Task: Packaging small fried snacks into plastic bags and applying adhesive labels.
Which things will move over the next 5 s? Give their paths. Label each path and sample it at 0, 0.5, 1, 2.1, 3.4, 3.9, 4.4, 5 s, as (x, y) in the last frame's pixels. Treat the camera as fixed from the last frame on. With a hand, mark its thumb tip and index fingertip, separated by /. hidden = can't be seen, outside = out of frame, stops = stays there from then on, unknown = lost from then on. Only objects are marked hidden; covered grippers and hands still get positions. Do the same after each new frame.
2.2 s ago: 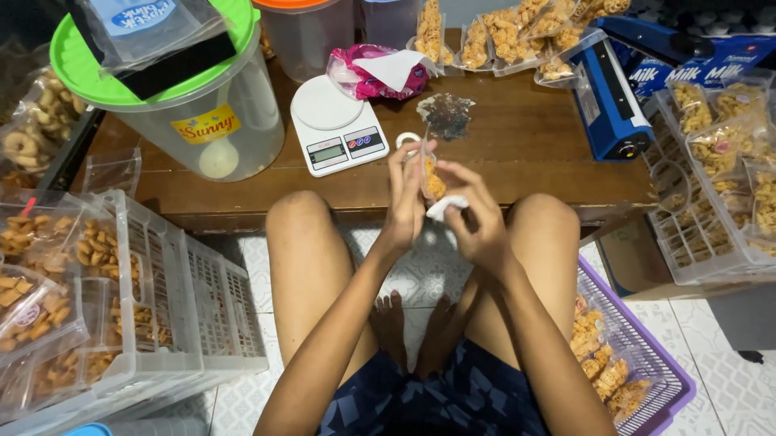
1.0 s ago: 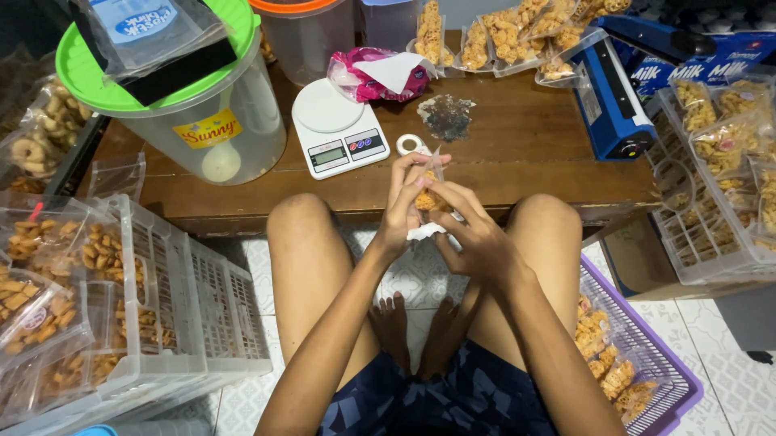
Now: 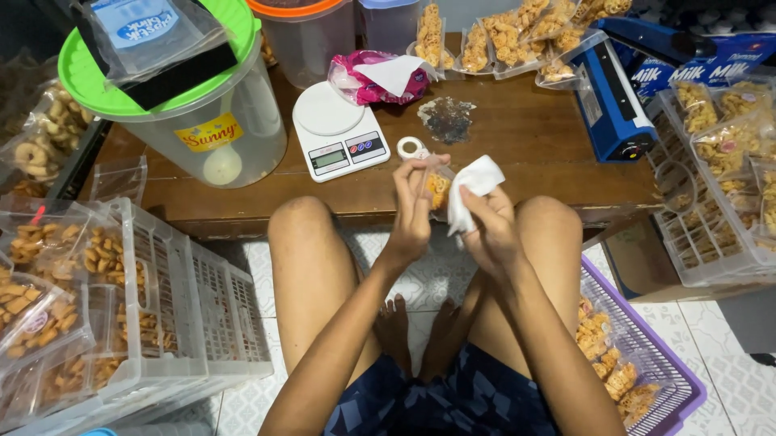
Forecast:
clear bag of fried snacks: (436, 188) (437, 177) (448, 188) (415, 190) (396, 187) (402, 188) (401, 180) (422, 192)
white tissue: (473, 188) (450, 202) (491, 196) (474, 211) (470, 203) (466, 206) (457, 230) (502, 194)
left hand: (427, 186)/(427, 165) (455, 200)/(442, 173) (471, 213)/(451, 154) (460, 184)/(462, 180) (460, 179)/(461, 177) (451, 173)/(451, 185) (465, 179)/(460, 185) (416, 138)/(410, 143)
right hand: (466, 188)/(465, 187) (444, 200)/(443, 194) (475, 194)/(474, 191) (457, 210)/(455, 197) (462, 199)/(463, 198) (451, 209)/(458, 206) (446, 237)/(443, 226) (492, 195)/(494, 179)

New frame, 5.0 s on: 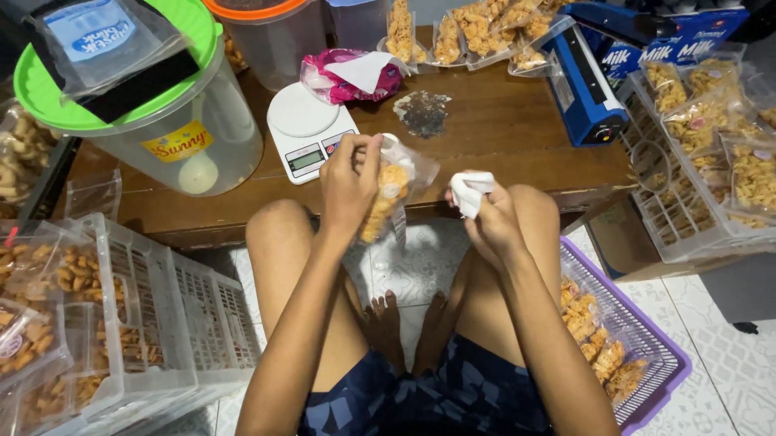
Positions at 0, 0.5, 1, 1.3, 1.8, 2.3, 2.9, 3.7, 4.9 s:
clear bag of fried snacks: (389, 194) (472, 198) (581, 285) (618, 324) (627, 306) (622, 308) (625, 302) (598, 294) hidden
white tissue: (470, 191) (456, 268) (578, 362) (621, 395) (606, 366) (592, 345) (595, 332) hidden hidden
left hand: (378, 141)/(374, 147) (488, 168)/(488, 151) (583, 246)/(599, 223) (647, 286)/(614, 279) (617, 255)/(642, 250) (625, 260)/(641, 267) (612, 316)/(600, 309) (582, 312)/(576, 285) (661, 271)/(678, 245)
right hand: (461, 193)/(463, 177) (460, 266)/(460, 251) (584, 356)/(576, 342) (622, 390)/(612, 380) (609, 377)/(607, 354) (595, 343)/(600, 334) (595, 326)/(602, 322) (576, 322)/(571, 309) (585, 281)/(612, 288)

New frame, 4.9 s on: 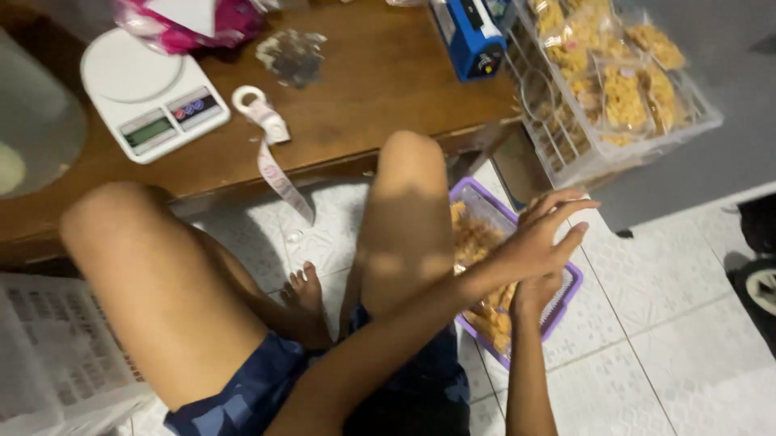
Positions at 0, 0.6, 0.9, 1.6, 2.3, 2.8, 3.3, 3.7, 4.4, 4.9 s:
white tissue: hidden (268, 84) (260, 59) (313, 33) (239, 119) (223, 123) (232, 115) (220, 148) (202, 193) (212, 163)
clear bag of fried snacks: hidden outside outside (310, 125) (254, 142) (251, 156) (244, 153) (242, 161) (198, 117) (250, 141)
left hand: (584, 229)/(598, 202) (236, 147)/(256, 137) (230, 158)/(253, 149) (284, 154)/(237, 77) (260, 140)/(263, 111) (253, 140)/(257, 111) (213, 124)/(235, 105) (202, 124)/(233, 105) (168, 106)/(181, 86) (228, 124)/(246, 109)
right hand: (520, 242)/(544, 246) (282, 78)/(276, 65) (273, 52)/(274, 22) (337, 42)/(370, 55) (252, 122)/(301, 67) (261, 137)/(237, 110) (252, 137)/(244, 98) (233, 144)/(210, 104) (221, 212)/(199, 183) (227, 172)/(208, 132)

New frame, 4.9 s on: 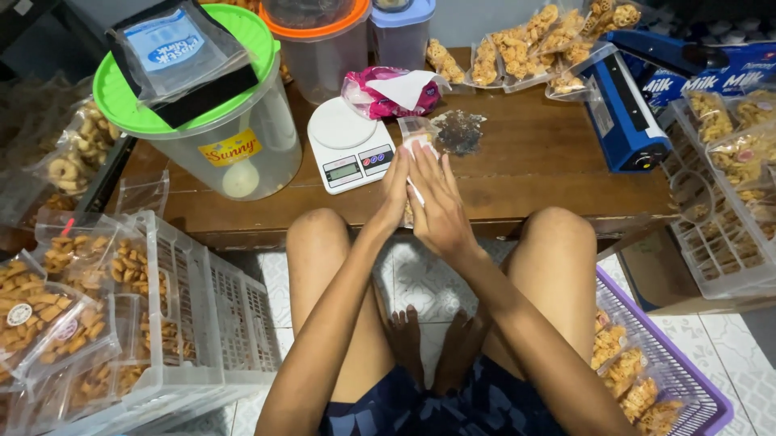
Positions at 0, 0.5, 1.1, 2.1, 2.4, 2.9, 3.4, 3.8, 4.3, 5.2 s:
white tissue: (417, 176) (426, 169) (435, 145) (471, 172) (448, 167) (440, 177) (433, 175) stops
clear bag of fried snacks: (415, 163) (393, 158) (414, 163) (412, 173) (418, 175) (412, 172) (390, 161) (398, 166) (412, 176) (348, 151)
roll of sticker labels: (417, 162) (417, 162) (417, 162) (417, 162) (417, 162) (417, 162) (417, 162) (435, 163) (444, 166) (430, 157)
left hand: (407, 148)/(413, 138) (364, 130)/(386, 108) (411, 130)/(415, 115) (384, 147)/(414, 139) (386, 149)/(423, 137) (379, 145)/(426, 136) (351, 142)/(390, 124) (359, 136)/(406, 128) (383, 146)/(423, 151) (307, 137)/(338, 114)
right hand: (406, 185)/(404, 153) (414, 189)/(411, 154) (429, 164)/(426, 129) (478, 156)/(478, 152) (453, 157)/(455, 156) (442, 161)/(434, 166) (420, 259)/(424, 249) (448, 203)/(445, 203) (459, 168)/(444, 164) (449, 196)/(444, 175)

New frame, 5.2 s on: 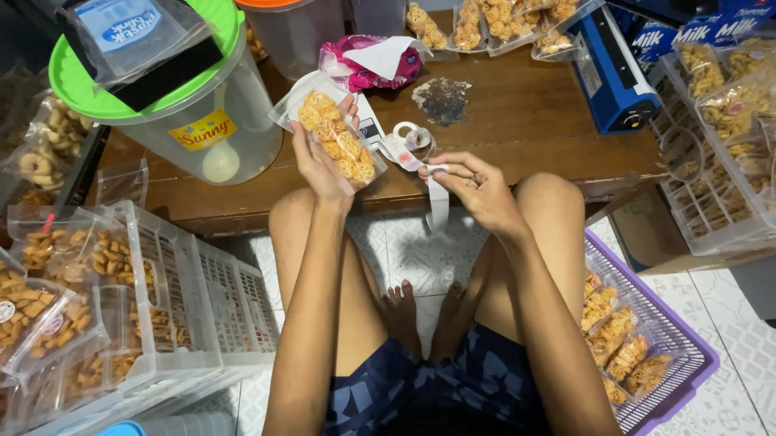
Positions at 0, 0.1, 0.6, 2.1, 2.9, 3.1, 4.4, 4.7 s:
white tissue: (398, 151) (398, 151) (398, 151) (398, 151) (398, 151) (409, 152) (463, 156) (453, 169)
clear bag of fried snacks: (332, 136) (330, 134) (370, 148) (399, 161) (386, 155) (399, 165) (415, 183) (413, 168)
round purple and white sticker: hidden hidden hidden (408, 151) (384, 136) (400, 139) (413, 170) (413, 157)
left hand: (287, 122)/(319, 97) (289, 124)/(314, 95) (351, 133)/(352, 98) (409, 147)/(400, 119) (388, 128)/(370, 109) (399, 134)/(391, 113) (404, 142)/(427, 142) (398, 129)/(416, 124)
right hand: (436, 176)/(431, 155) (441, 175)/(435, 162) (417, 183)/(408, 175) (410, 166)/(408, 182) (436, 164)/(458, 143) (413, 177)/(423, 138) (484, 147)/(470, 148) (462, 152)/(478, 132)

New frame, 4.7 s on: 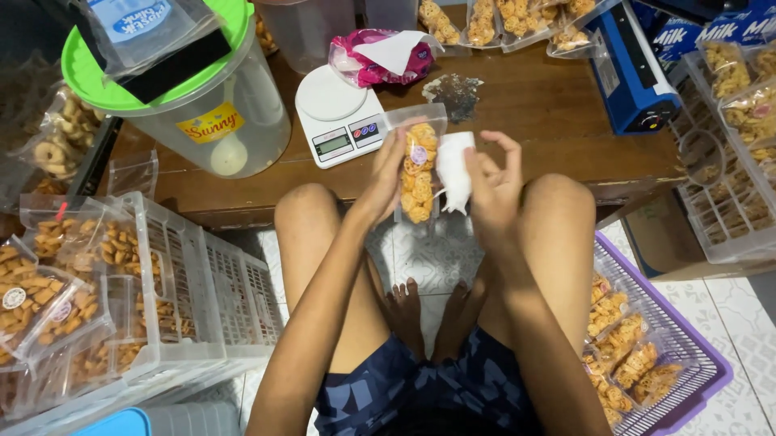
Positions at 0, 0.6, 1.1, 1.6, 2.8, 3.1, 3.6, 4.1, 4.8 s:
white tissue: (455, 170) (413, 156) (415, 155) (412, 160) (425, 125) (414, 138) (398, 191) (412, 158) (431, 125)
clear bag of fried snacks: (418, 167) (407, 153) (404, 152) (398, 146) (414, 173) (397, 160) (371, 140) (383, 139) (414, 174)
round purple and white sticker: (418, 155) hidden hidden hidden hidden hidden (367, 127) (384, 136) (404, 147)
left hand: (404, 127)/(423, 122) (388, 130)/(411, 112) (396, 131)/(414, 114) (375, 128)/(398, 108) (384, 133)/(419, 130) (394, 122)/(432, 117) (311, 126)/(343, 91) (328, 128)/(374, 108) (392, 130)/(422, 120)
right hand: (468, 151)/(485, 131) (397, 177)/(408, 146) (401, 175)/(405, 149) (394, 181)/(402, 153) (423, 149)/(428, 120) (401, 166)/(398, 134) (377, 218)/(382, 181) (382, 200)/(404, 160) (423, 155)/(430, 122)

